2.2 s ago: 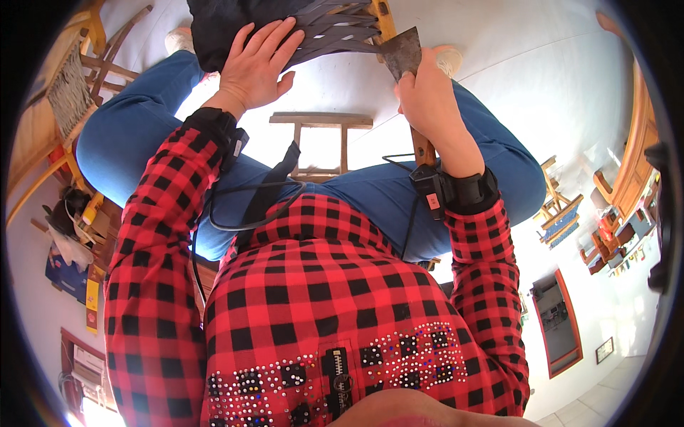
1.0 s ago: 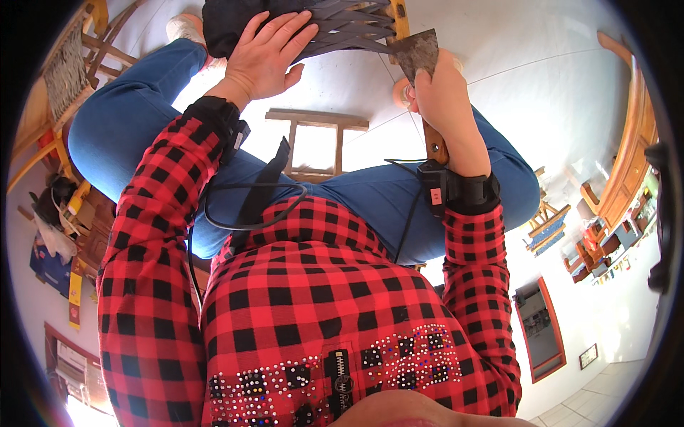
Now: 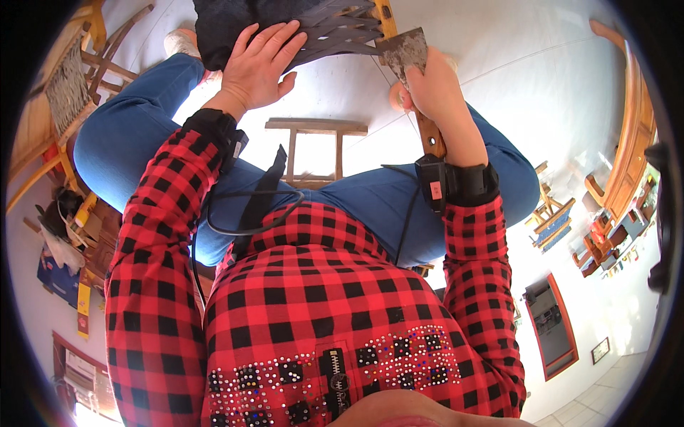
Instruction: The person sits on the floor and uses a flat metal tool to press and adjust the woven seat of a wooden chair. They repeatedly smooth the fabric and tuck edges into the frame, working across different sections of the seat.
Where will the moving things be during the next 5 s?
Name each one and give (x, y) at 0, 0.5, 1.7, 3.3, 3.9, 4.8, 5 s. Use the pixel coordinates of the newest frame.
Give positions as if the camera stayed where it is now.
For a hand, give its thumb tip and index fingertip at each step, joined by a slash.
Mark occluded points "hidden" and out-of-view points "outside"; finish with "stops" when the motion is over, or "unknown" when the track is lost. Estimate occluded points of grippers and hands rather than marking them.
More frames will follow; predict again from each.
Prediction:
metal scraper with wooden handle: (415, 85) (421, 85) (408, 61) (376, 79) (372, 79) (370, 80) (367, 78)
right hand: (412, 68)/(418, 66) (419, 67)/(416, 63) (391, 53)/(397, 41) (378, 78)/(376, 75) (376, 76)/(375, 77) stops

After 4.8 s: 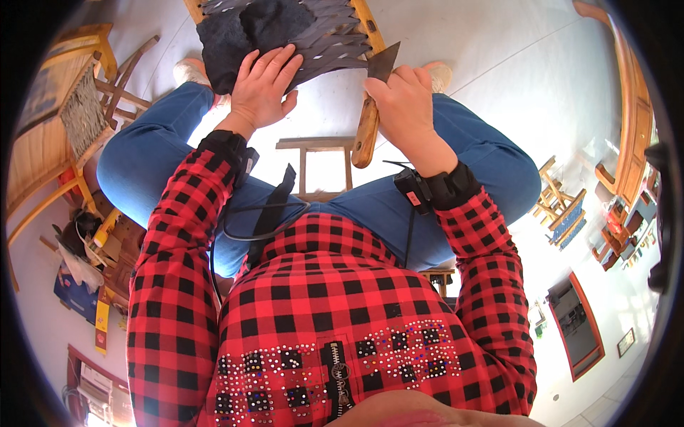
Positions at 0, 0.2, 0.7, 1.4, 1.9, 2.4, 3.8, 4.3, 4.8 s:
metal scraper with wooden handle: (372, 96) (369, 94) (368, 95) (408, 61) (380, 24) (378, 28) (364, 21) (410, 14) (397, 14)
right hand: (375, 93)/(373, 95) (374, 94)/(373, 95) (371, 92)/(371, 94) (379, 61)/(389, 54) (370, 35)/(386, 39) (365, 22)/(382, 26) (359, 23)/(376, 27) outside/(413, 5) outside

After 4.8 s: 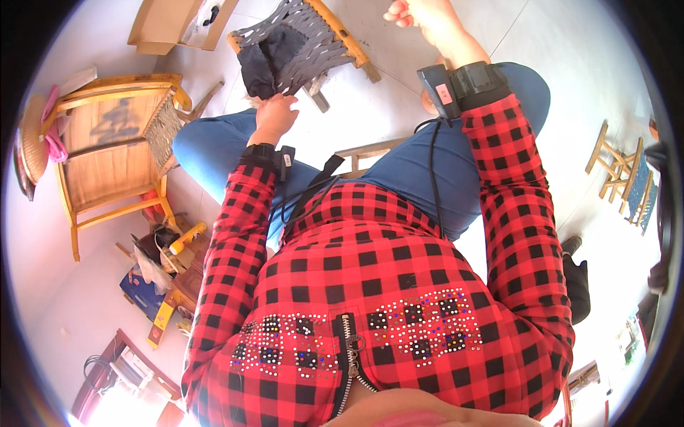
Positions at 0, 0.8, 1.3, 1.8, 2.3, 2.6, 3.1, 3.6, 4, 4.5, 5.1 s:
metal scraper with wooden handle: (394, 21) (389, 28) (381, 89) (381, 84) (377, 89) (374, 88) (370, 89) (362, 86) (361, 87) (364, 85) (371, 89)
left hand: (294, 109)/(293, 100) (314, 94)/(309, 90) (334, 93)/(333, 87) (342, 73)/(342, 56) (349, 74)/(353, 51) (349, 75)/(351, 52) (347, 63)/(352, 44) (348, 59)/(346, 52) (346, 60)/(346, 54) (317, 66)/(301, 44) (328, 82)/(313, 53)
right hand: outside (374, 25)/(382, 8) (371, 82)/(379, 65) (370, 76)/(375, 78) (368, 84)/(367, 84) (366, 87)/(367, 86) (359, 98)/(363, 94) (353, 78)/(357, 82) (333, 81)/(349, 85) (356, 74)/(360, 79) (365, 79)/(368, 86)

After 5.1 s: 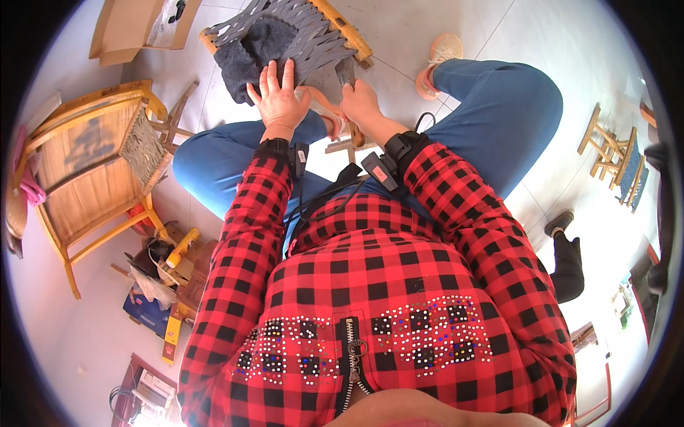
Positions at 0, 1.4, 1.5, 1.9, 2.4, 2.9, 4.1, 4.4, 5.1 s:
metal scraper with wooden handle: (351, 93) (370, 63) (374, 67) (384, 74) (377, 82) (382, 89) (371, 89) (375, 87) (374, 84)
wooden stool with gray woven seat: (282, 43) (272, 40) (274, 39) (292, 39) (298, 39) (314, 35) stops
left hand: (306, 90)/(290, 60) (339, 60)/(328, 47) (341, 67)/(329, 53) (351, 88)/(345, 66) (361, 92)/(351, 69) (366, 85)/(356, 61) (364, 88)/(371, 71) stops
right hand: (344, 84)/(347, 90) (363, 56)/(368, 50) (366, 60)/(372, 51) (374, 68)/(379, 58) (369, 76)/(366, 73) (373, 84)/(376, 65) (359, 89)/(363, 85) stops

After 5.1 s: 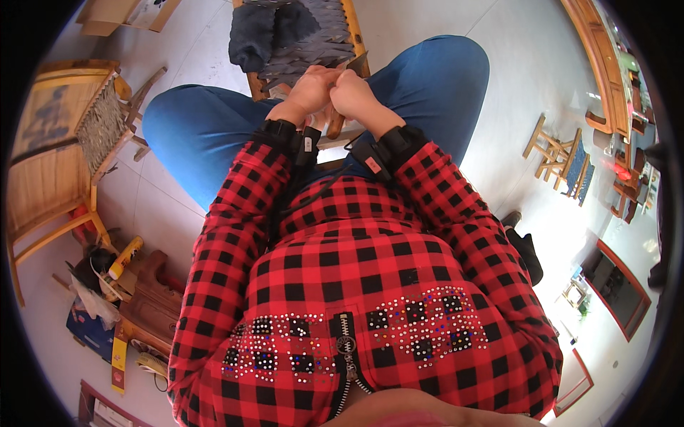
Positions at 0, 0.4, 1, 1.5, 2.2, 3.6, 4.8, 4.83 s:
metal scraper with wooden handle: (346, 88) (351, 92) (350, 86) (347, 86) (337, 89) (361, 79) (419, 41) (419, 40)
dark gray cloth: (267, 32) (267, 32) (267, 32) (267, 32) (267, 32) (267, 32) (306, 33) (306, 32)
left hand: (332, 89)/(343, 73) (334, 90)/(344, 73) (339, 89)/(347, 69) (336, 89)/(347, 67) (331, 88)/(345, 67) (323, 82)/(334, 64) (319, 75)/(317, 66) (319, 74)/(317, 65)
right hand: (335, 88)/(340, 86) (338, 90)/(344, 88) (337, 86)/(341, 84) (320, 104)/(328, 91) (321, 93)/(324, 94) (348, 82)/(347, 83) (405, 32)/(404, 27) (405, 32)/(404, 27)

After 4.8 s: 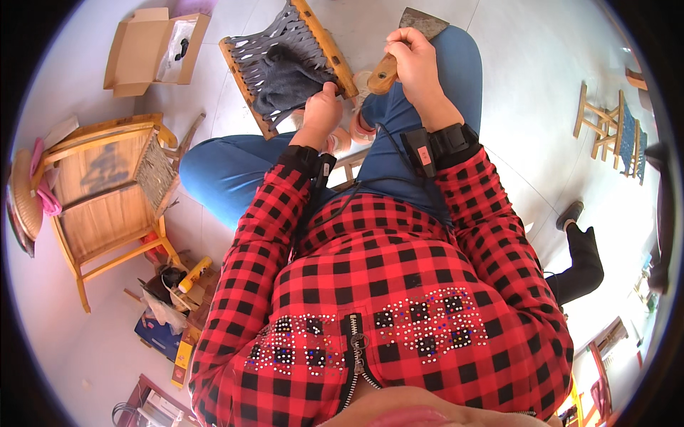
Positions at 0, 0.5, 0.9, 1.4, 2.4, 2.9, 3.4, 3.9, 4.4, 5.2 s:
metal scraper with wooden handle: (404, 49) (404, 51) (399, 51) (400, 51) (399, 48) (399, 49) (398, 47) (398, 45) (388, 85) (376, 104)
dark gray cloth: (291, 82) (286, 76) (295, 73) stops
left hand: (336, 100)/(333, 91) (323, 88)/(322, 71) (329, 90)/(331, 82) (338, 93)/(329, 83) (349, 97)/(354, 89) (350, 94)/(354, 83) (332, 96)/(334, 87) (346, 95)/(353, 88) (340, 91)/(325, 67) (344, 93)/(329, 60)
right hand: (388, 45)/(386, 41) (387, 44)/(385, 40) (384, 45)/(381, 40) (383, 45)/(383, 41) (385, 41)/(384, 36) (386, 42)/(386, 36) (388, 38)/(387, 37) (386, 39)/(385, 32) (378, 79)/(385, 53) (361, 97)/(363, 85)

